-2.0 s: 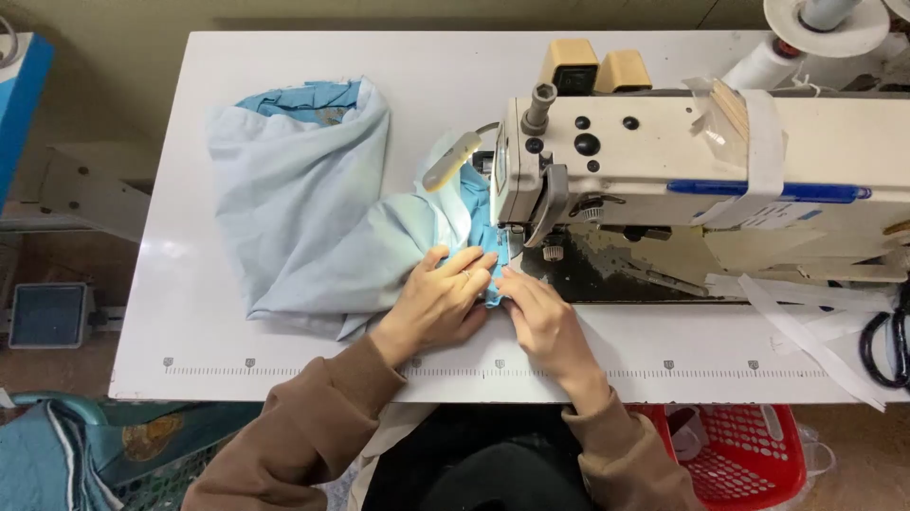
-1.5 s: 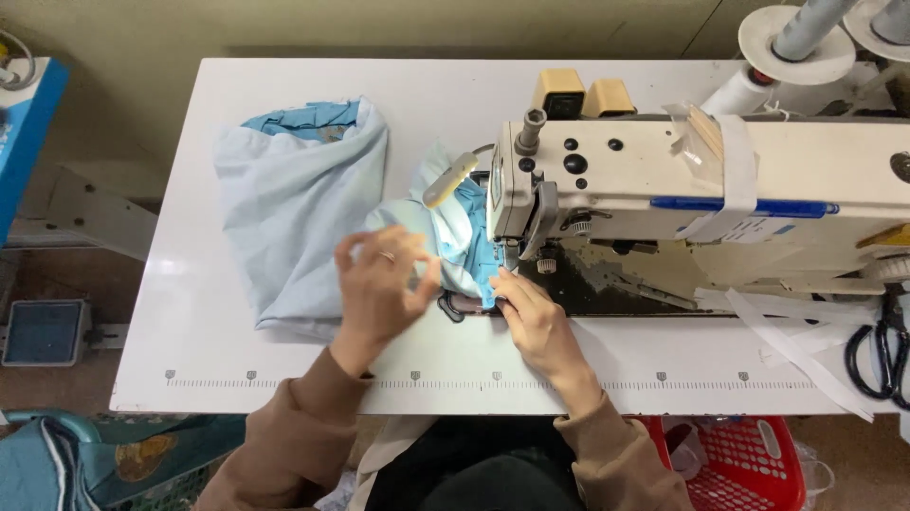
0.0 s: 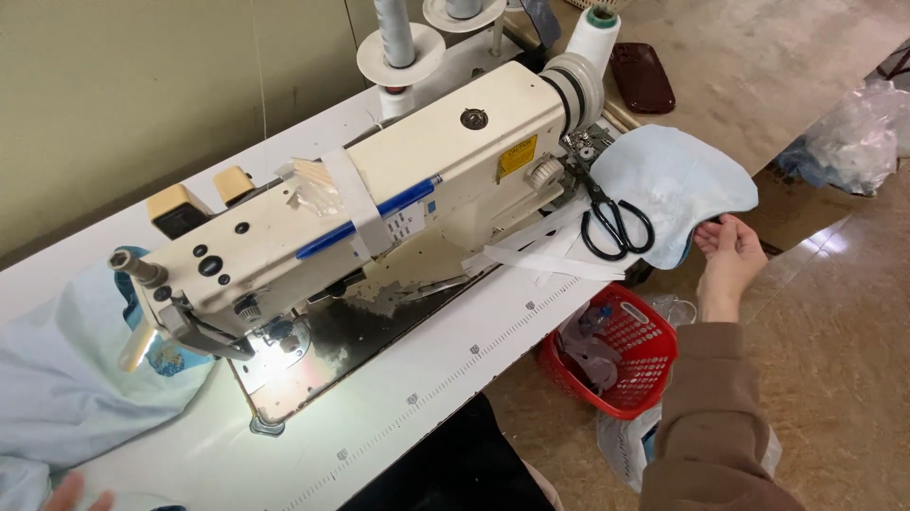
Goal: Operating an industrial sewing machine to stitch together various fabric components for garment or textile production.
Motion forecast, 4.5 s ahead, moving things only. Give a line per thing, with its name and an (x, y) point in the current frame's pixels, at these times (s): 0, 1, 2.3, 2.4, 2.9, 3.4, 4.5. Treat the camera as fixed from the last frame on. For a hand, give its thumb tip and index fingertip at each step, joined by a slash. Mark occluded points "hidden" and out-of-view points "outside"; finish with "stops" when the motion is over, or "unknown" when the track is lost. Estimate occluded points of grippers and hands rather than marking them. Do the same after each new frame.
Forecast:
pale blue fabric tube: (50, 390) outside stops
round blue leaf-print fabric piece: (671, 185) (534, 352) (424, 324) (423, 323) (421, 339) (444, 334) (405, 350)
round plain blue fabric piece: (688, 247) hidden (317, 338) (314, 341) (325, 384) (241, 442) (650, 165)
left hand: (142, 510)/(156, 483) (475, 373)/(488, 351) (385, 429)/(372, 365) (383, 430)/(370, 365) (366, 404)/(374, 381) outside/(195, 507) (263, 476)/(271, 427)
right hand: (728, 222)/(721, 217) (581, 289)/(568, 286) (384, 382)/(382, 381) (383, 379)/(380, 382) (383, 388)/(386, 400) (501, 280)/(512, 297) (699, 138)/(711, 118)

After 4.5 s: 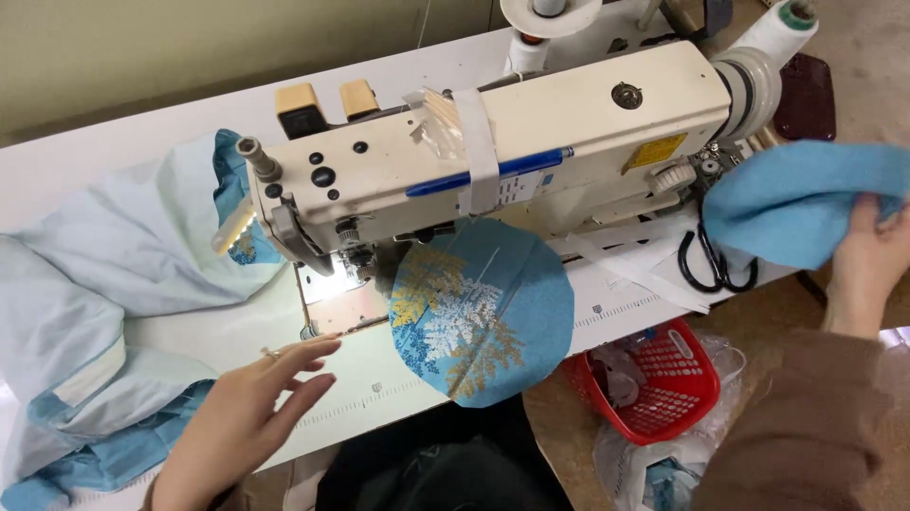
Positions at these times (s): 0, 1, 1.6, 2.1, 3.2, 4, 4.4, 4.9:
pale blue fabric tube: (85, 291) outside outside outside (131, 381) (207, 345) (221, 340) (222, 340)
round blue leaf-print fabric piece: (481, 312) (368, 334) (364, 303) (364, 303) (364, 303) (379, 317) stops
round plain blue fabric piece: (799, 199) (651, 251) hidden hidden hidden hidden hidden hidden
left hand: (325, 386)/(339, 343) (150, 264)/(153, 263) outside (50, 353)/(82, 307) (296, 302)/(277, 296) (307, 311)/(301, 311) (324, 305)/(300, 305) (313, 304)/(297, 302)
right hand: (873, 185)/(899, 165) (304, 417)/(296, 366) outside (118, 417)/(151, 339) (341, 337)/(306, 339) (365, 359)/(354, 354) (384, 358)/(368, 348) (384, 357)/(371, 348)

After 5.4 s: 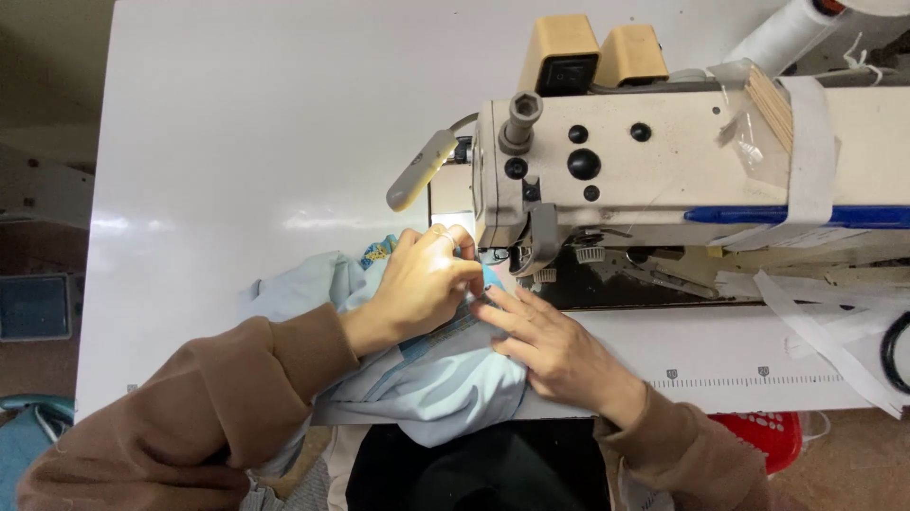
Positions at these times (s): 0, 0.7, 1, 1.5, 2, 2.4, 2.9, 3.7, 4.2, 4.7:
pale blue fabric tube: (384, 366) (296, 301) (298, 220) (310, 205) (298, 201) (266, 265) (266, 265) (274, 268) stops
round blue leaf-print fabric piece: (481, 280) (444, 241) (437, 186) (433, 174) (431, 160) (423, 149) (487, 273) (500, 268) (499, 272) (500, 281)
left hand: (466, 282)/(467, 287) (407, 280)/(438, 265) (435, 233)/(461, 236) (442, 226)/(465, 241) (448, 220)/(468, 201) (465, 284)/(478, 250) (461, 271)/(471, 265) (461, 272)/(469, 270) (459, 261)/(458, 288) (490, 286)/(491, 284)
right hand: (511, 344)/(494, 344) (492, 316)/(481, 330) (521, 311)/(474, 301) (495, 296)/(466, 272) (507, 292)/(469, 270) (480, 301)/(499, 261) (387, 374)/(409, 378) (417, 345)/(438, 312) (433, 366)/(444, 334) (451, 385)/(453, 346)

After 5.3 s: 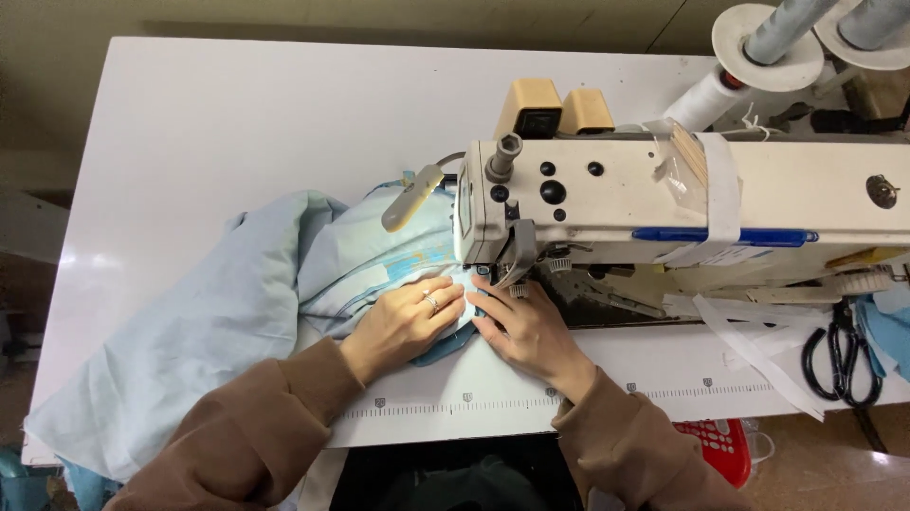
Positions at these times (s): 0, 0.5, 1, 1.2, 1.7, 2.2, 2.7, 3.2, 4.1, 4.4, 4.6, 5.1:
pale blue fabric tube: (263, 291) (257, 304) (240, 279) (214, 231) (216, 213) (224, 268) (232, 273) (239, 273) (230, 268) (229, 292) (233, 292) (240, 313)
round blue leaf-print fabric piece: (448, 341) (469, 299) (463, 291) (447, 300) (399, 345) (443, 316) (453, 319) (463, 321) (405, 358) (407, 361) (411, 356) (461, 319)
left hand: (457, 310)/(459, 303) (465, 332)/(465, 286) (19, 370)/(66, 320) (73, 155)/(104, 130) (347, 230)/(338, 228) (392, 341)/(418, 308) (420, 312)/(425, 317) (455, 304)/(448, 313) (447, 304)/(457, 294) (444, 297)/(461, 282) (443, 284)/(456, 271) (452, 342)/(455, 336)
right hand: (475, 320)/(465, 298) (482, 296)/(469, 271) (447, 352)/(441, 322) (441, 334)/(433, 299) (415, 349)/(432, 304) (396, 384)/(395, 356) (401, 392)/(415, 370) (402, 410)/(403, 374) (472, 330)/(467, 322) (475, 323)/(468, 312) (479, 308)/(466, 290) (482, 316)/(474, 309)

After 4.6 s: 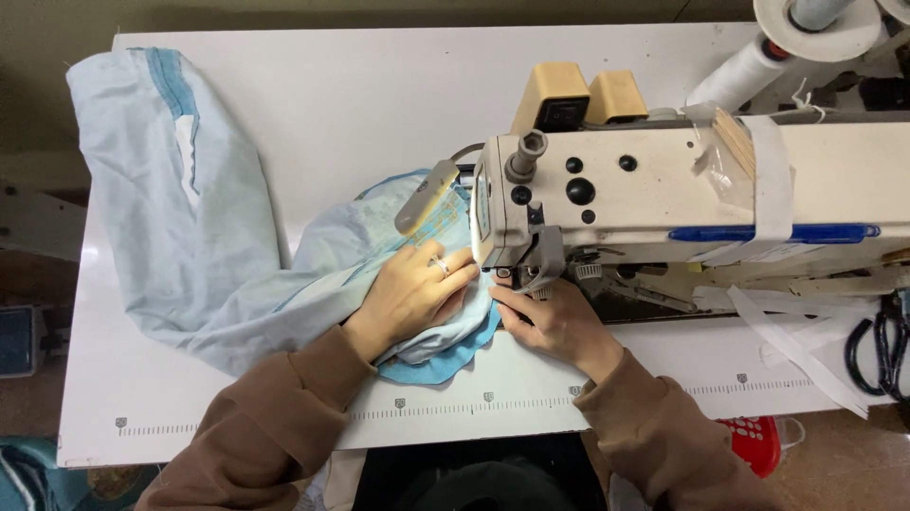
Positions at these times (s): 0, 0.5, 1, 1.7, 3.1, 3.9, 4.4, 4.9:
pale blue fabric tube: (249, 298) (256, 321) (247, 303) (259, 299) (258, 323) (295, 252) (271, 199) (277, 206)
round blue leaf-print fabric piece: (431, 358) (482, 320) (469, 305) (487, 318) (453, 341) (417, 312) (449, 306) (470, 309)
left hand: (462, 282)/(475, 268) (474, 346)/(476, 340) (436, 293)/(456, 283) (476, 306)/(481, 305) (464, 279)/(474, 265) (244, 223)/(268, 219) (439, 322)/(438, 275) (456, 315)/(446, 320)
right hand: (500, 306)/(486, 288) (503, 315)/(496, 308) (391, 401)/(413, 365) (418, 428)/(408, 379) (504, 306)/(484, 286) (413, 386)/(406, 357) (403, 399)/(399, 353) (422, 409)/(414, 379)

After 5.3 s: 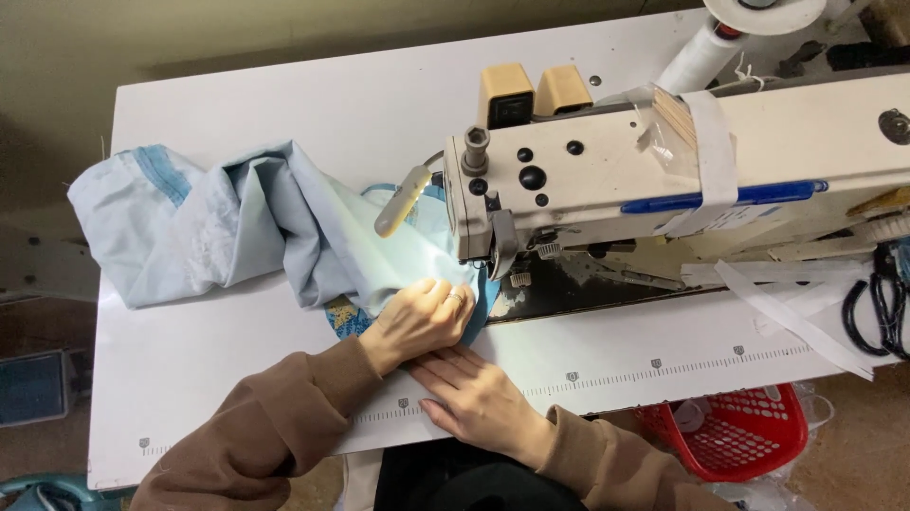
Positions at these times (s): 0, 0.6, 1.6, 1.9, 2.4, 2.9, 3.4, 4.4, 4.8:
pale blue fabric tube: (270, 227) (269, 224) (257, 237) (254, 247) (242, 248) (250, 242) (256, 263) (240, 264) (235, 278)
round blue leaf-print fabric piece: (476, 301) (478, 298) (421, 352) (428, 342) (385, 291) (455, 303) (469, 313) (423, 344) (435, 336)
left hand: (466, 292)/(458, 294) (453, 327)/(448, 318) (453, 290)/(446, 288) (452, 273)/(448, 268) (465, 316)/(457, 293) (441, 267)/(440, 287) (472, 287)/(468, 291) (454, 283)/(463, 272) (453, 277)/(456, 257)
right hand: (420, 399)/(410, 369) (465, 354)/(459, 347) (479, 316)/(471, 305) (488, 296)/(473, 283) (474, 310)/(471, 302) (379, 403)/(380, 353) (398, 422)/(398, 374) (483, 302)/(472, 287) (486, 297)/(472, 270)

